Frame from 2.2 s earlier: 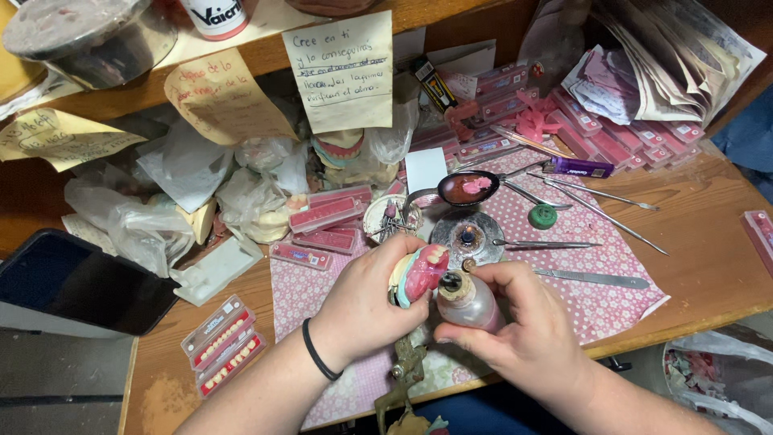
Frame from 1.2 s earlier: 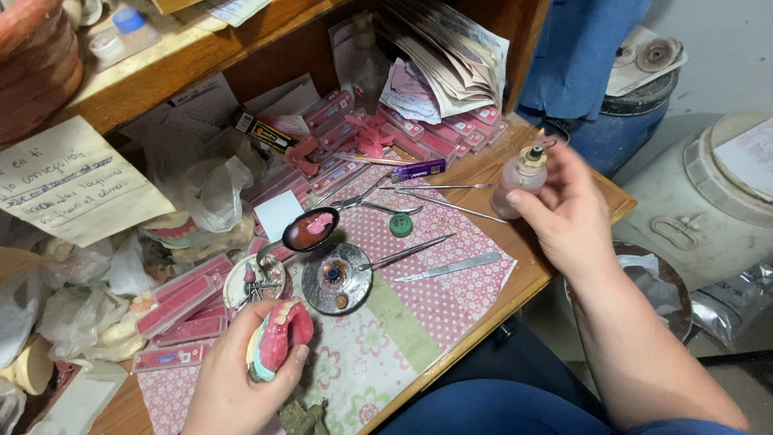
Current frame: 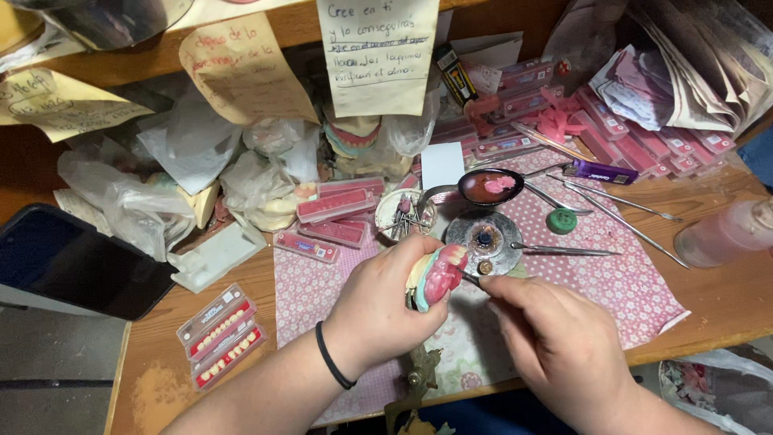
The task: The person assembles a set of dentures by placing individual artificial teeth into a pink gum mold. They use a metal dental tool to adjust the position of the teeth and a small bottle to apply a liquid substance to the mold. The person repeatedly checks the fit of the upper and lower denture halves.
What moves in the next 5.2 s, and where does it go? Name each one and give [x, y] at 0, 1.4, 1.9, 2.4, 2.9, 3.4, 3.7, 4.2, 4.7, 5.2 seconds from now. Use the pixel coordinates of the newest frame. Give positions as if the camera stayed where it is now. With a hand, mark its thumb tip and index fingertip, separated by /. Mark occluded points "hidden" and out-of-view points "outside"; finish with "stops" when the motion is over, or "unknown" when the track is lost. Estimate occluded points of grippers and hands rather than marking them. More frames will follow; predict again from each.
flat metal scalpel: [472, 279] [460, 280] [558, 250] [648, 222] [654, 226] [659, 229] stops
left hand: [438, 302]/[443, 252] [438, 307]/[444, 265] stops
right hand: [495, 311]/[490, 286] [487, 309]/[477, 294] [493, 301]/[478, 300] [673, 224]/[665, 211] [632, 228]/[660, 260] [624, 228]/[669, 259] [642, 229]/[670, 253] [645, 232]/[677, 247] [641, 232]/[633, 219] [663, 251]/[626, 226]

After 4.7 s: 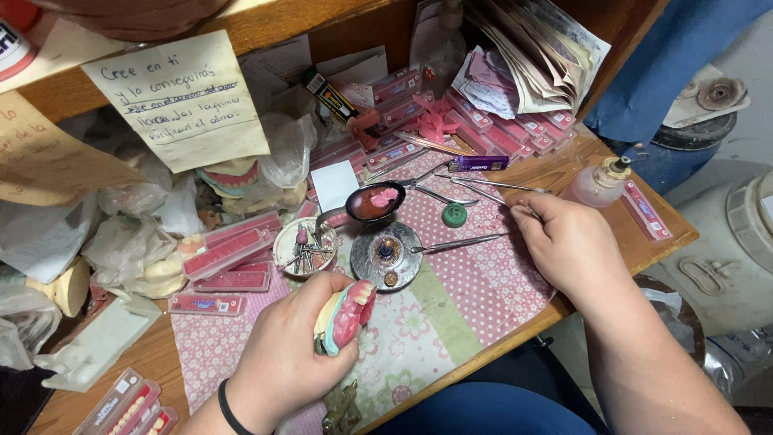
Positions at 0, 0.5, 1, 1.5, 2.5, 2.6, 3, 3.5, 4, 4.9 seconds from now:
denture molds on brass articulator: [344, 319] [344, 318] [344, 318] [346, 318] [279, 361] [277, 350] [308, 377] [358, 371] [362, 374] [345, 368]
flat metal scalpel: [531, 213] [533, 209] [535, 205] [466, 243] [485, 269] stops
left hand: [347, 341]/[352, 296] [346, 340]/[351, 295] [347, 340]/[352, 294] [351, 339]/[352, 292] [233, 283]/[215, 245] [216, 274]/[191, 250] [231, 310]/[200, 251] [315, 322]/[343, 314] [332, 335]/[342, 325] [300, 327]/[323, 314]
right hand: [517, 214]/[511, 202] [537, 226]/[507, 210] [528, 211]/[538, 210] [499, 251]/[491, 244] [352, 421]/[329, 355] [337, 420]/[324, 328] outside/[384, 309] outside/[366, 287] outside/[367, 298] [378, 401]/[360, 289]

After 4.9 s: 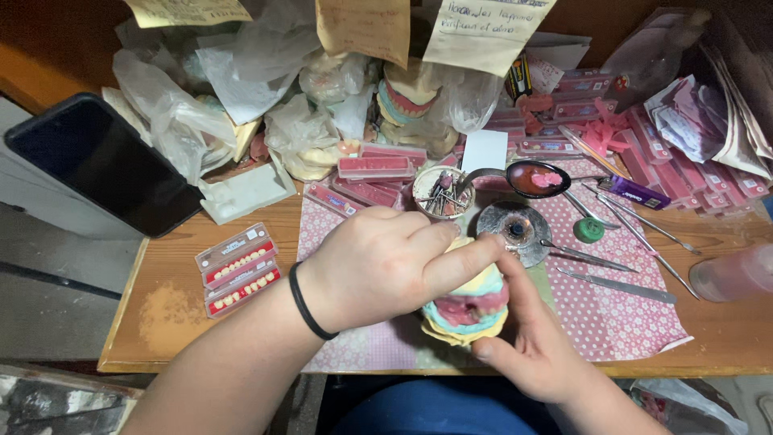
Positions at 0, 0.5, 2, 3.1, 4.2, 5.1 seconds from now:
denture molds on brass articulator: [465, 302] [432, 302] [422, 281] stops
clear case of small artificial teeth: [236, 256] [236, 256] [265, 229] [274, 222] [280, 225] [270, 240]
left hand: [460, 247]/[493, 243] [432, 272]/[450, 266] [234, 253]/[237, 240] [244, 245]/[240, 252] [263, 261]/[255, 253] [241, 322]/[228, 325]
right hand: [480, 345]/[493, 246] [445, 326]/[462, 258] [237, 368]/[261, 286] [234, 356]/[273, 279] [237, 358]/[277, 292] [243, 362]/[278, 287]

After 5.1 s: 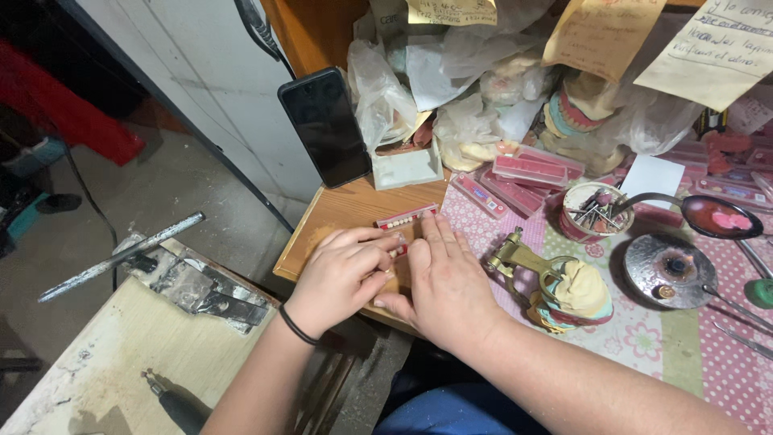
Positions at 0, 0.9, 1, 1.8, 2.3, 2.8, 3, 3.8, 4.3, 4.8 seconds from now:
clear case of small artificial teeth: [407, 217] [415, 200] [413, 202] [404, 199] stops
single artificial tooth: hidden [392, 214] [387, 217] [480, 325] [413, 434] outside outside outside outside outside
black corded rotary handpiece: [181, 407] [181, 407] [181, 407] [181, 407] [181, 407] [181, 407] [162, 410] [225, 392] [250, 426] [255, 423]
left hand: [389, 272]/[381, 270] [395, 218]/[385, 213] [387, 222]/[377, 218] [489, 329]/[482, 324] outside/[402, 433] outside outside outside outside outside
right hand: [378, 306]/[420, 254] [375, 308]/[409, 266] [374, 306]/[412, 267] [481, 316]/[472, 323] outside/[418, 428] outside outside outside outside outside

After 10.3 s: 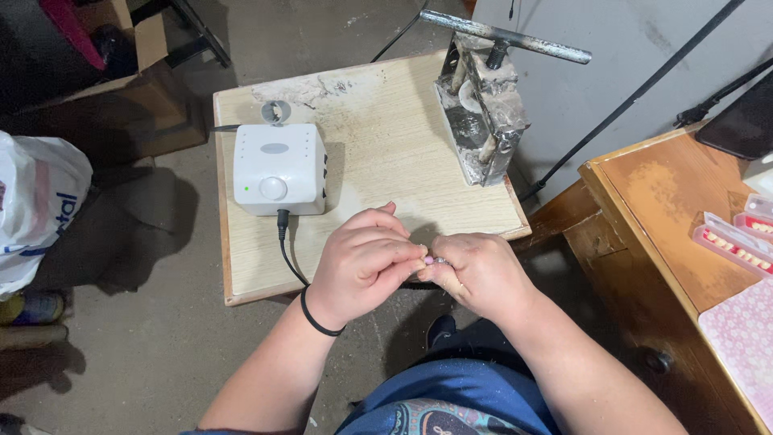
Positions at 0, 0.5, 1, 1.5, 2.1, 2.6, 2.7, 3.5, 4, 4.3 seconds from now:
black corded rotary handpiece: [440, 260] [441, 259] [441, 263] [438, 262] [465, 248] [455, 243] [449, 249] [382, 208] [399, 201] [399, 201]
left hand: [424, 259]/[424, 255] [424, 261]/[425, 253] [422, 262]/[425, 254] [424, 265]/[428, 255] [428, 257]/[429, 247] [422, 251]/[422, 243] [379, 217]/[379, 212] [320, 209]/[332, 208] [533, 275]/[562, 268] [532, 176]/[531, 174]
right hand: [422, 264]/[440, 267] [421, 264]/[435, 268] [420, 264]/[433, 268] [419, 268]/[434, 276] [432, 259]/[431, 261] [429, 261]/[434, 247] [436, 256]/[430, 243] [373, 181]/[378, 176] [416, 219]/[416, 200] [597, 269]/[609, 244]

